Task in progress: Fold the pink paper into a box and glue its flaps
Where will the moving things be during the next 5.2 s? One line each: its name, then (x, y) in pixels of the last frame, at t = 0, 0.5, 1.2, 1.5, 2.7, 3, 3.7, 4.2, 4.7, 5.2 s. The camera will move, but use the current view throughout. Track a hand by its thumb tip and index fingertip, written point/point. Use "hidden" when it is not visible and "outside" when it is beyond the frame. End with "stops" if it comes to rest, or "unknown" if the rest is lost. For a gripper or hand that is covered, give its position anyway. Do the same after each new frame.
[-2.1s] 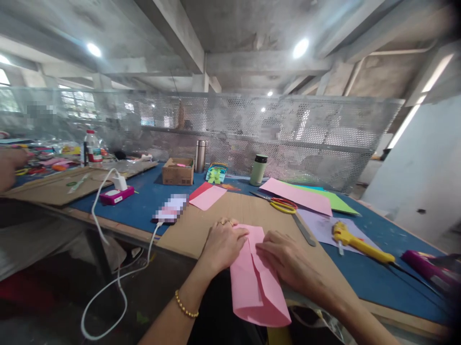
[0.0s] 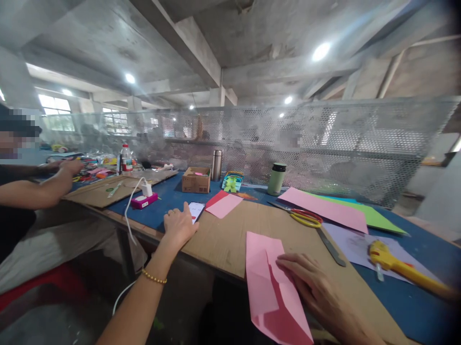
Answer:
folded pink paper: (274, 287) (273, 290) (273, 287) (273, 287) (270, 291) (270, 291) (272, 294) (272, 294) (272, 298) (273, 292)
smartphone: (193, 213) (192, 216) (202, 221) (204, 222) (185, 212) stops
left hand: (195, 222)/(184, 204) (194, 230)/(177, 203) (208, 237)/(174, 212) (211, 239)/(176, 214) (191, 219)/(172, 200) (210, 218)/(203, 203) (260, 251)/(268, 250) (258, 250)/(266, 255) (272, 255)/(265, 257) (257, 242)/(259, 234)
right hand: (288, 272)/(275, 265) (288, 274)/(275, 265) (289, 273)/(276, 265) (289, 272)/(275, 264) (290, 271)/(275, 268) (289, 272)/(274, 268) (300, 266)/(282, 259) (291, 257)/(277, 244) (277, 255)/(269, 255) (302, 269)/(288, 266)

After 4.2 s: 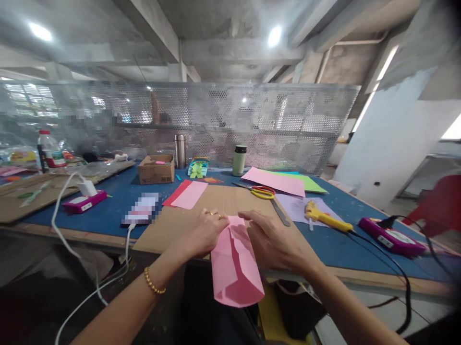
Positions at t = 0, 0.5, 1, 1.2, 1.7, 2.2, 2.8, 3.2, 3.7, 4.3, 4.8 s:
folded pink paper: (235, 263) (236, 265) (234, 262) (236, 261) (238, 254) (237, 262) (235, 257) (236, 238) (235, 245) (237, 232) (241, 247)
left hand: (223, 227)/(231, 230) (235, 229)/(230, 232) (219, 221)/(223, 212) (231, 263)/(223, 216) (225, 259)/(226, 215) (232, 241)/(235, 220) (221, 243)/(227, 235) (217, 233)/(218, 230) (225, 235)/(218, 230) (219, 227)/(215, 225) (221, 225)/(218, 228)
right hand: (250, 227)/(238, 219) (239, 228)/(233, 229) (257, 236)/(247, 236) (255, 246)/(244, 230) (240, 225)/(236, 222) (231, 230)/(233, 231) (232, 242)/(230, 238) (241, 230)/(234, 229) (239, 227)/(237, 228) (235, 226)/(235, 226) (228, 223)/(233, 227)

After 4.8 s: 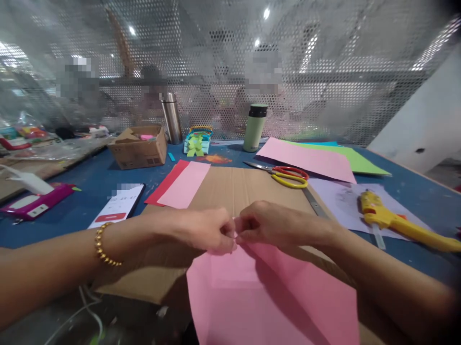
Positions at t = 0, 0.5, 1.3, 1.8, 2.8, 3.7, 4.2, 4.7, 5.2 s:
folded pink paper: (265, 295) (249, 281) (256, 260) (260, 259) (260, 288) (268, 303) (266, 308) (264, 307) (270, 311)
left hand: (229, 250)/(224, 254) (219, 253)/(217, 260) (237, 246)/(240, 255) (231, 269)/(234, 242) (219, 250)/(220, 254) (195, 284)/(217, 267) (198, 283)/(217, 263) unknown
right hand: (241, 240)/(248, 242) (241, 247)/(248, 245) (241, 236)/(248, 239) (244, 236)/(248, 237) (238, 246)/(253, 243) (235, 255)/(241, 251) (231, 264)/(237, 255) (225, 263)/(229, 260) (227, 266)/(230, 261)

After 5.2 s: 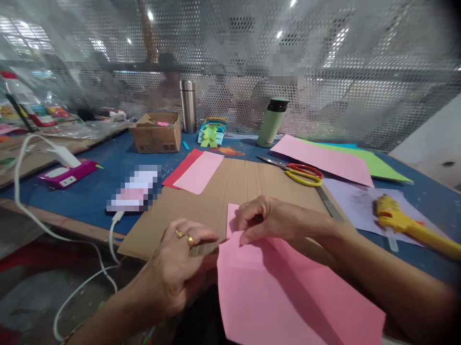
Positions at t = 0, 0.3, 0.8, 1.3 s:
folded pink paper: (282, 287) (279, 280) (273, 266) (269, 262)
left hand: (207, 262)/(230, 250) (207, 259)/(229, 260) (217, 266)/(234, 247) (214, 261)/(230, 249)
right hand: (242, 246)/(243, 243) (245, 248)/(241, 245) (247, 244)/(247, 249) (250, 241)/(253, 238)

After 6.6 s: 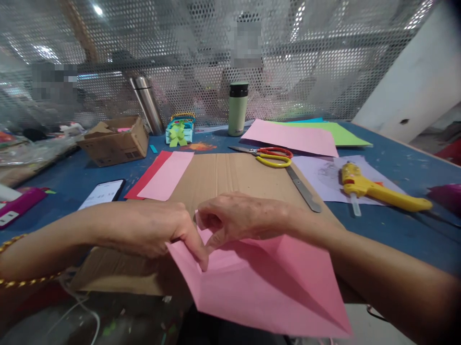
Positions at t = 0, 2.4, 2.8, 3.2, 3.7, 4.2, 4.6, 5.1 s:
folded pink paper: (259, 276) (271, 257) (263, 251) (265, 252) (261, 253) (265, 260) (264, 258) (258, 257)
right hand: (210, 254)/(211, 232) (235, 229)/(252, 235) (248, 212)/(252, 225) (250, 224)/(241, 247) (252, 228)/(245, 232) (253, 226)/(250, 232) (251, 220)/(243, 233) (249, 223)/(235, 230)

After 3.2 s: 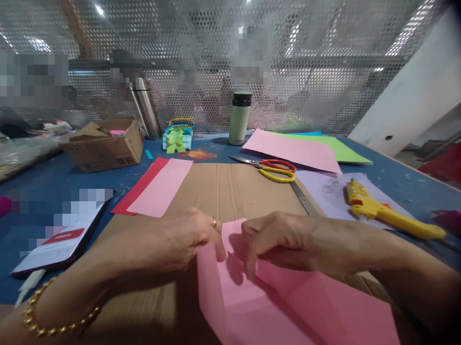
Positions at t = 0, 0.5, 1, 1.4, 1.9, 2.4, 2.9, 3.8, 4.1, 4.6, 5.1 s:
folded pink paper: (281, 299) (272, 294) (278, 305) (275, 299) (268, 297) (268, 296) (257, 298) (257, 299) (260, 306) (231, 291) (233, 293)
right hand: (260, 258)/(249, 289) (261, 261)/(253, 266) (261, 257)/(258, 264) (259, 250)/(250, 266) (255, 250)/(239, 260) (252, 250)/(240, 259) (251, 260)/(243, 261) (249, 255)/(246, 262) (251, 254)/(239, 256) (292, 308)/(274, 316) (306, 315)/(286, 319)

